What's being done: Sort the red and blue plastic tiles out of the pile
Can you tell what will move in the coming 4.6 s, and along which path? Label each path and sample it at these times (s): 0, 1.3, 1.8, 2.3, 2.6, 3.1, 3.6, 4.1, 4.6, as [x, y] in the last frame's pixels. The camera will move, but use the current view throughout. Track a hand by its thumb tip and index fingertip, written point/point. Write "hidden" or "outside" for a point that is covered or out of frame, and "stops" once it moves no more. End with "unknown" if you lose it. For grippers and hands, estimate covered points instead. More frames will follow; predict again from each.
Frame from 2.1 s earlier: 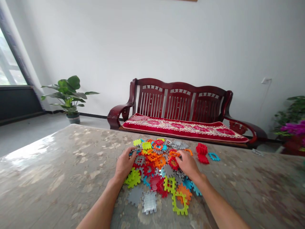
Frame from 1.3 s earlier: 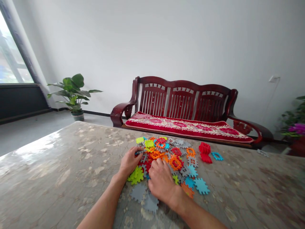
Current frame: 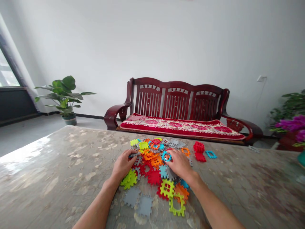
blue tile with oval hole: [166, 156] [211, 154] stops
solid green tile: [130, 178] [130, 178] [130, 178] [130, 178] [144, 189] [147, 197] stops
left hand: [135, 157]/[137, 153] [136, 156]/[136, 153] [136, 157]/[137, 154] [142, 159]/[143, 156] [150, 162]/[149, 157] [141, 139]/[140, 137] [151, 142]/[150, 140] [158, 145]/[159, 142] [150, 228]/[162, 176]
right hand: [169, 161]/[166, 155] [214, 156]/[217, 148] [211, 153]/[215, 149] [199, 162]/[196, 157] [193, 165]/[189, 160] [193, 165]/[189, 160] [187, 172]/[184, 162] [193, 170]/[188, 165] [193, 170]/[189, 163]

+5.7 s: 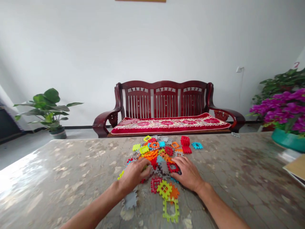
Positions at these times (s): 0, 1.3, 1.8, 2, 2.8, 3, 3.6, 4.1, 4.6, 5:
green tile with arch opening: [171, 210] [171, 210] [174, 199] [173, 197] [166, 175] [166, 173] [166, 157] [176, 154] [178, 157] [178, 158]
green window tile: [164, 189] [165, 187] [168, 185] [169, 185] hidden hidden hidden [161, 151] stops
solid grey tile: [131, 200] [131, 200] [131, 200] [131, 200] [131, 200] [131, 200] [131, 200] [132, 201] [134, 202] [136, 189]
left hand: [148, 167]/[150, 170] outside/[174, 188] [168, 205]/[170, 191] [168, 203]/[171, 190] [159, 177]/[159, 182] [158, 177]/[158, 180] [161, 162]/[160, 162] [161, 165]/[160, 165] [126, 213]/[140, 196] [131, 197]/[141, 184]
right hand: [170, 174]/[170, 160] [182, 154]/[179, 152] [176, 170]/[175, 164] [176, 171]/[175, 164] [175, 171]/[173, 162] [176, 166]/[173, 162] [181, 159]/[179, 149] [184, 160]/[178, 158] [184, 162]/[178, 160] [183, 162]/[179, 163]

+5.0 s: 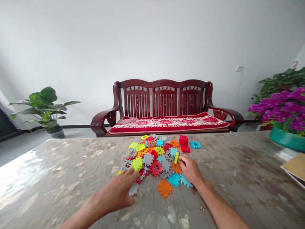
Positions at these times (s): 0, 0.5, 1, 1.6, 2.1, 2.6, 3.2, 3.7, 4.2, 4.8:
blue tile with oval hole: [151, 144] [151, 144] [151, 144] [151, 144] [151, 144] [151, 144] [151, 144] [151, 144] [151, 144] [146, 148]
green tile with arch opening: [176, 158] [176, 157] [170, 160] stops
solid grey tile: [133, 190] [144, 155] [138, 157] stops
left hand: [128, 197]/[139, 184] [139, 154]/[141, 142] [123, 153]/[124, 151] [128, 154]/[131, 152] [131, 154]/[134, 151] [130, 154]/[134, 152] [128, 152]/[131, 148] [132, 152]/[133, 146] [132, 153]/[134, 150] [132, 153]/[134, 150]
right hand: [181, 161]/[177, 163] [180, 161]/[177, 163] [177, 165]/[172, 159] [179, 159]/[176, 157] [179, 158]/[177, 155] [156, 140]/[152, 139] [147, 135]/[148, 131] [139, 142]/[140, 144] [158, 140]/[158, 143] [144, 150]/[145, 149]

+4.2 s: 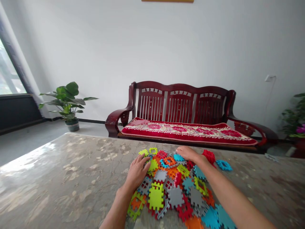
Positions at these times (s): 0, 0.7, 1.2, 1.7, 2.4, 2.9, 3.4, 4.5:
blue tile with oval hole: [168, 163] [164, 163] [161, 164] [165, 162] [172, 160] [192, 170] [194, 171] hidden
right hand: [177, 152]/[176, 155] [163, 162]/[163, 161] [163, 163]/[163, 164] unknown

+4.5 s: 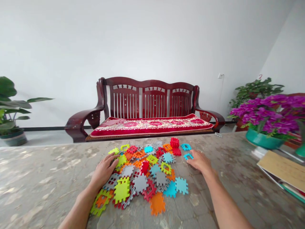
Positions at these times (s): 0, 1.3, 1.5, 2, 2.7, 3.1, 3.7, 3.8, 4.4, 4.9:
solid blue tile: [149, 149] [149, 149] [149, 149] [149, 149] [149, 149] [149, 149] [146, 149] [146, 147] [189, 159] [191, 156]

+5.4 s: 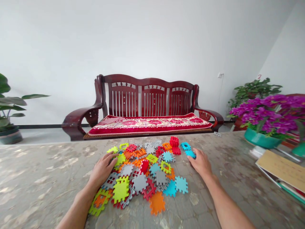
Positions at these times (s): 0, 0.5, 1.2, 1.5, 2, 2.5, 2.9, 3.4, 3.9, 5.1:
solid blue tile: [170, 189] [170, 189] [170, 189] [170, 189] [170, 189] [171, 188] [171, 179] [188, 167] [188, 165] [190, 152]
right hand: [190, 156]/[192, 150] [192, 153]/[191, 152] [191, 152]/[190, 151] [189, 154]/[187, 155] [174, 175]/[176, 173] [173, 197]/[169, 181] [173, 179]/[172, 182] [187, 160]/[186, 156] [189, 168]/[186, 157] [189, 154]/[194, 146]

